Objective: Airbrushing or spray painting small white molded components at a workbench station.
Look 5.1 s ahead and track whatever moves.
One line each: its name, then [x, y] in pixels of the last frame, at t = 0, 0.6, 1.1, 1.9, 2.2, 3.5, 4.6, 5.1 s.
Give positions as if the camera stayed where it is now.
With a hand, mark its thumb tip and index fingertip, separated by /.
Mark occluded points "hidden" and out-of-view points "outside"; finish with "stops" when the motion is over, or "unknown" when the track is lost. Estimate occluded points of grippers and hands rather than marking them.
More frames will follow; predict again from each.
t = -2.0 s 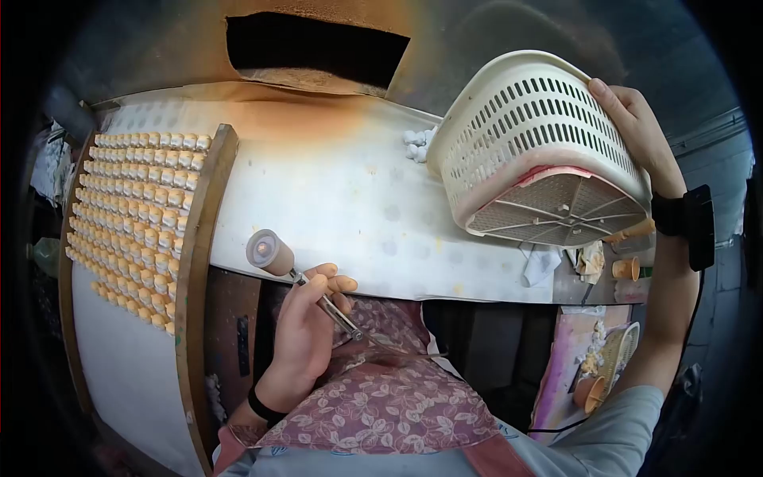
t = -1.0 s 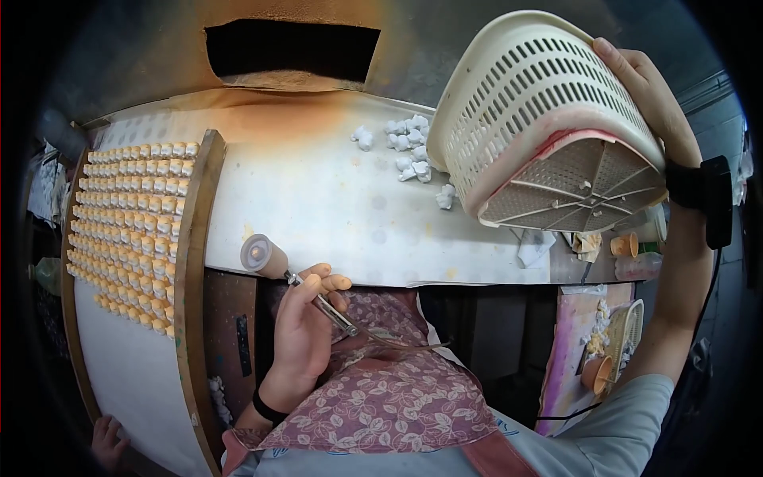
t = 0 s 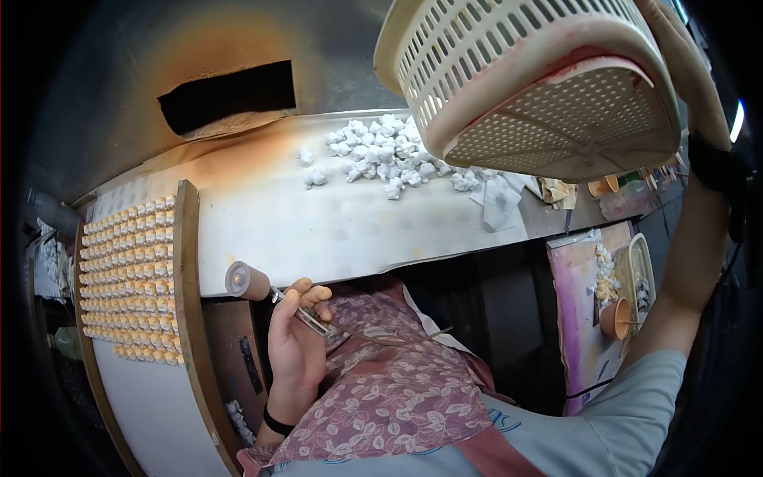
cream plastic basket: [531, 78] hidden [628, 381] [638, 382] [638, 382] [638, 382] hidden hidden
chrome airbrush with paint cup: [284, 301] [305, 280] [319, 282] [386, 282] [407, 272] [511, 186] [291, 204] [320, 233]
small molded animal figurine: hidden hidden hidden hidden hidden hidden [274, 232] [317, 269]
left hand: [286, 292]/[310, 283] [308, 267]/[336, 262] [317, 271]/[345, 271] [399, 279]/[399, 255] [437, 272]/[417, 248] [349, 206]/[357, 166] [298, 245]/[243, 219] [323, 285]/[301, 259]

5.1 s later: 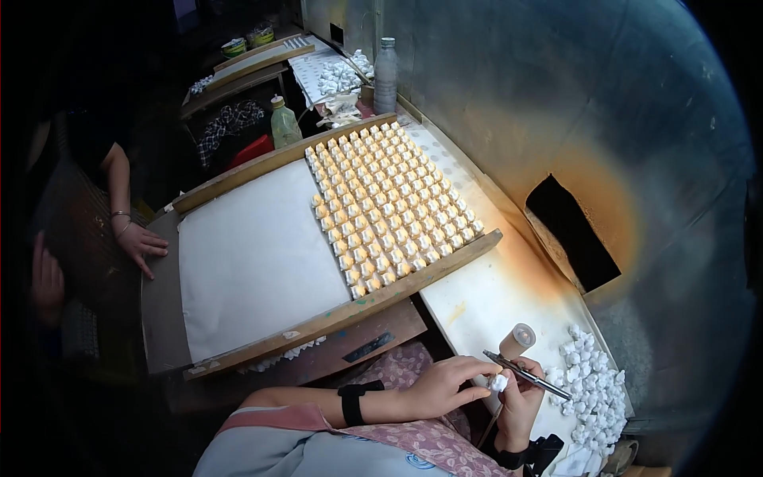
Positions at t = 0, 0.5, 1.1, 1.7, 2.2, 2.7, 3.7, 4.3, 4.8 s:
chrome airbrush with paint cup: [520, 370] [510, 379] [507, 381] [510, 381] [509, 381] [509, 378] [510, 383] [642, 350] [643, 341]
small molded animal figurine: [497, 383] [487, 386] [483, 389] [483, 389] [485, 389] [485, 387] [486, 393] [578, 269] [579, 264]
left hand: [487, 392]/[499, 368] [480, 397]/[489, 374] [473, 394]/[481, 376] [473, 395]/[482, 376] [475, 396]/[483, 378] [477, 395]/[485, 376] [477, 398]/[486, 381] [564, 280]/[574, 262] [564, 269]/[577, 260]
right hand: [507, 370]/[515, 362] [496, 376]/[506, 368] [493, 380]/[503, 370] [493, 379]/[505, 370] [493, 379]/[503, 370] [495, 377]/[504, 367] [495, 380]/[505, 370] [656, 340]/[635, 342] [652, 329]/[636, 333]

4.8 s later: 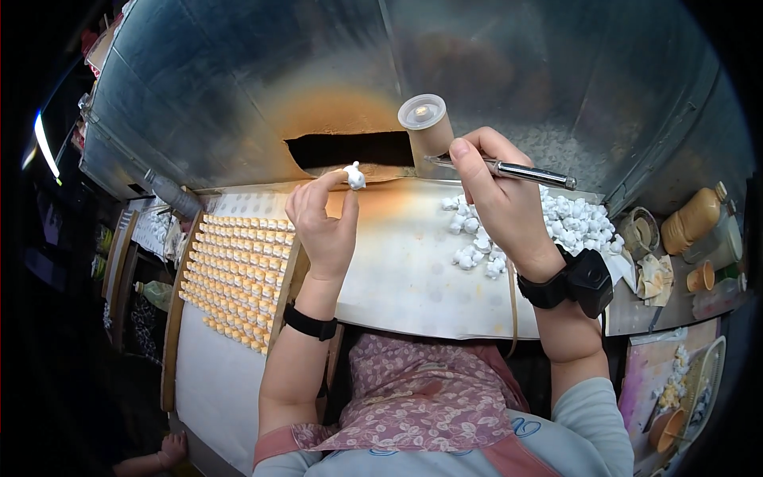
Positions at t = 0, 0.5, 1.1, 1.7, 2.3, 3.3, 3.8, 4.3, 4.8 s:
chrome airbrush with paint cup: [471, 165] [499, 185] [551, 213] [574, 235] [593, 240] [564, 224] [542, 236] [545, 244] [551, 266]
small molded animal figurine: [355, 176] [368, 171] [376, 174] [375, 174] hidden [403, 204] [391, 197] [388, 197] [371, 206]
left hand: [351, 194]/[345, 179] [360, 185]/[364, 175] [362, 184]/[372, 181] [374, 191]/[363, 171] unknown
right hand: [457, 148]/[457, 166] [498, 164]/[497, 180] [560, 193]/[538, 201] [593, 219]/[561, 222] [609, 225]/[573, 228] [576, 202]/[551, 215] [535, 215]/[524, 222] [538, 223]/[526, 225] [543, 243]/[528, 247]

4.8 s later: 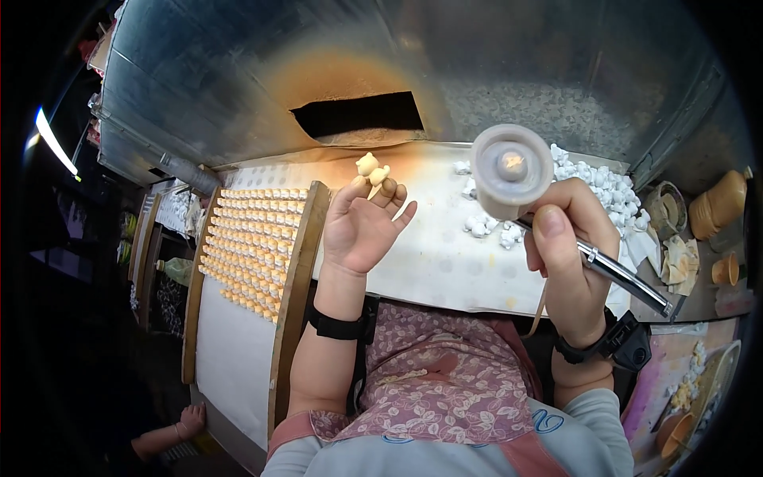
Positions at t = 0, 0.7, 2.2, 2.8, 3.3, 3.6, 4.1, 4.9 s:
chrome airbrush with paint cup: [554, 236] [557, 192] [525, 197] [563, 220] [478, 224] [479, 219] [471, 202] [493, 131]
small molded animal figurine: [372, 171] [163, 334] [207, 297] hidden hidden hidden hidden hidden
small molded animal figurine: hidden hidden hidden hidden [435, 231] [437, 234] [435, 232] [365, 141]
left hand: [360, 179]/[380, 168] [168, 342]/[161, 330] [214, 303]/[200, 290] [483, 239]/[472, 207] [417, 221]/[430, 210] [437, 248]/[430, 218] [431, 254]/[425, 220] [359, 156]/[356, 143]
right hand: [544, 208]/[529, 212] [568, 169]/[544, 174] [530, 174]/[517, 190] [569, 195]/[550, 211] [450, 236]/[465, 207] [451, 225]/[462, 200] [448, 215]/[456, 192] [487, 107]/[489, 137]

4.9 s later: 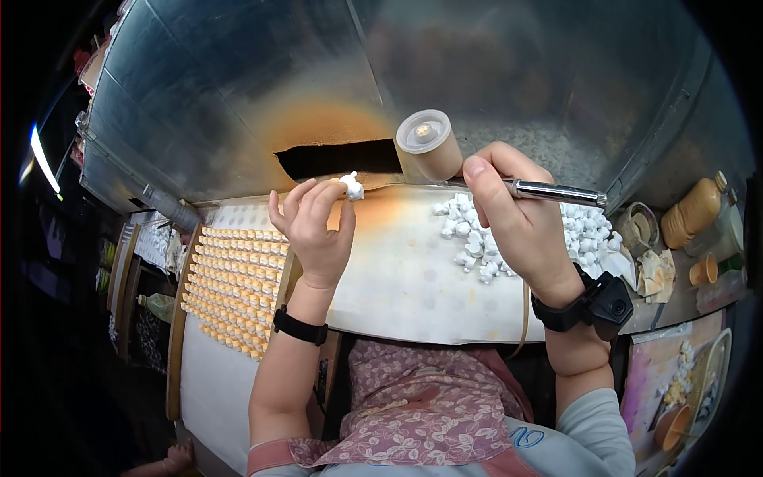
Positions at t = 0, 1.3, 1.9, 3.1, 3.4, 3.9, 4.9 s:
chrome airbrush with paint cup: [477, 184] [527, 235] [546, 263] [518, 223] [506, 226] [548, 226] [510, 220]
small molded animal figurine: [352, 187] [355, 188] [355, 189] [378, 196] [377, 197] [357, 194] [150, 343]
left hand: [345, 202]/[344, 190] [354, 203]/[345, 187] [343, 200]/[348, 185] [372, 216]/[366, 201] [374, 214]/[365, 199] [346, 206]/[358, 192] [154, 351]/[150, 347]
right hand: [472, 162]/[472, 188] [547, 209]/[517, 223] [549, 239]/[532, 249] [524, 198]/[505, 213] [513, 202]/[486, 209] [552, 202]/[518, 211] [519, 197]/[501, 210]

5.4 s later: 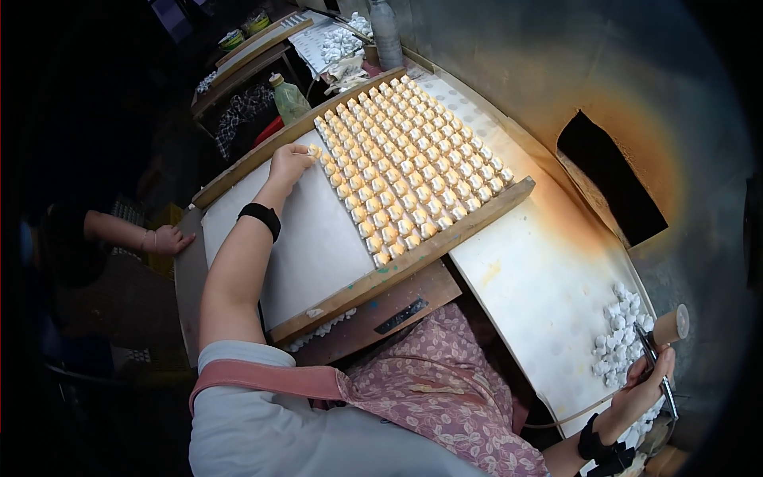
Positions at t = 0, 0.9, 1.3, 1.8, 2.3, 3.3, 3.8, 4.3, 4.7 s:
chrome airbrush with paint cup: [655, 358] [648, 371] [651, 384] [647, 411] [624, 367] [648, 338] [700, 347] [694, 386] [695, 404]
small molded animal figurine: hidden hidden hidden [595, 336] [567, 337] [598, 329] [600, 209] [605, 220] [610, 227]
left hand: [312, 161]/[308, 154] [304, 160]/[299, 145] [498, 228]/[494, 232] [589, 345]/[611, 319] [607, 342]/[602, 311] [608, 351]/[627, 324] [605, 233]/[620, 224] [614, 234]/[628, 242] [616, 245]/[634, 246]
right hand: [671, 350]/[657, 348] [663, 359]/[648, 357] [668, 375]/[651, 367] [662, 403]/[646, 399] [609, 362]/[630, 346] [642, 340]/[645, 324] [712, 339]/[693, 344] [710, 386]/[693, 382] unknown

